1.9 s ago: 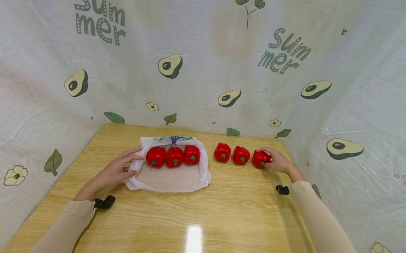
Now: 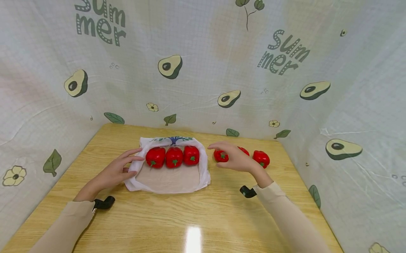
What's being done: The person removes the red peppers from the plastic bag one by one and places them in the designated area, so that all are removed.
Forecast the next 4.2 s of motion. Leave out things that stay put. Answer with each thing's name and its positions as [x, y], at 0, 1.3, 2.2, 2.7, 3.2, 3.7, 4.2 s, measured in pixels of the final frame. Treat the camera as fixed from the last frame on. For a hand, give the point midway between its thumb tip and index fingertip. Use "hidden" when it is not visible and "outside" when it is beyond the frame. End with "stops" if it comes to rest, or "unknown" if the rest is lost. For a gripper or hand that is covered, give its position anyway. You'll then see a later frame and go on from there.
right hand: [214, 158] [191, 155] [189, 157] [190, 156] [189, 156] [189, 157] [192, 159]

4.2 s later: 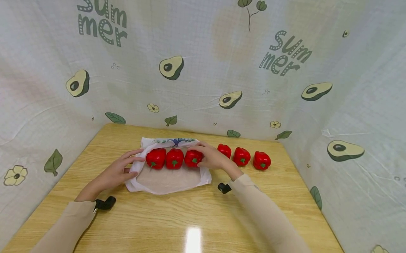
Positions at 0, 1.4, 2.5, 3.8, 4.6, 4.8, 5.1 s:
red bell pepper: [193, 159] [211, 172] [227, 174] stops
right hand: [193, 159] [212, 175] [228, 177] [227, 178] [228, 178] [229, 176] [229, 172]

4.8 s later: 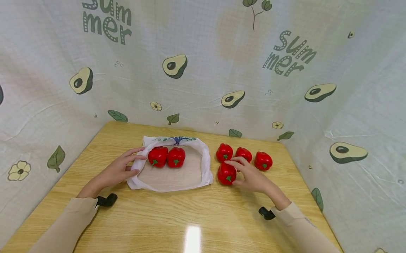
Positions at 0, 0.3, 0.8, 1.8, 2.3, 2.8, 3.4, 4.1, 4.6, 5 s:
red bell pepper: [176, 157] [176, 157] [176, 157] [176, 157] [176, 157] [176, 158] [176, 159] [177, 160] [180, 162] [188, 166]
right hand: [231, 175] [231, 171] [216, 165] [181, 158] [175, 157] [173, 158] [174, 158] [173, 160] [179, 163] [187, 167]

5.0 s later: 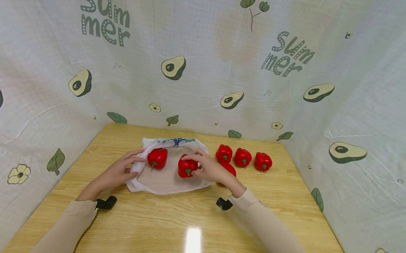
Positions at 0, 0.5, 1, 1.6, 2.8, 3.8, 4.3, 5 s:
red bell pepper: [187, 167] [201, 170] [219, 170] [236, 169] [251, 173] [248, 177] stops
right hand: [187, 168] [202, 172] [220, 172] [238, 173] [254, 175] [251, 179] stops

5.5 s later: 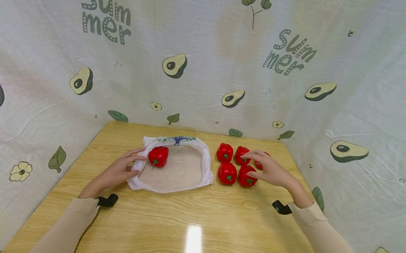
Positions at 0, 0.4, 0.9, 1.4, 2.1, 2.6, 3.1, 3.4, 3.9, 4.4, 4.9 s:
red bell pepper: [159, 157] [159, 157] [159, 157] [159, 157] [158, 157] [158, 157] [160, 159] [161, 160] [166, 163] [173, 165] [180, 166]
right hand: [247, 168] [222, 161] [189, 159] [169, 157] [157, 155] [156, 156] [156, 159] [157, 159] [161, 163] [170, 166] [177, 166]

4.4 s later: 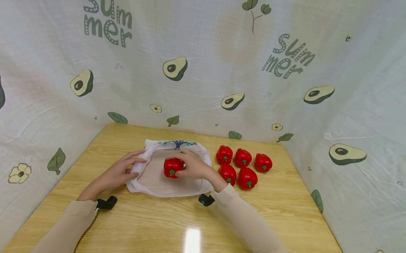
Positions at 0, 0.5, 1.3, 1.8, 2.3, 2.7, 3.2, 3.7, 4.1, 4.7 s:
red bell pepper: [173, 167] [180, 168] [198, 169] [223, 169] [252, 169] [269, 171] [273, 178] [272, 181] [271, 182] hidden
right hand: [170, 168] [177, 168] [197, 169] [223, 171] [254, 170] [270, 172] [276, 180] [276, 182] [274, 183] unknown

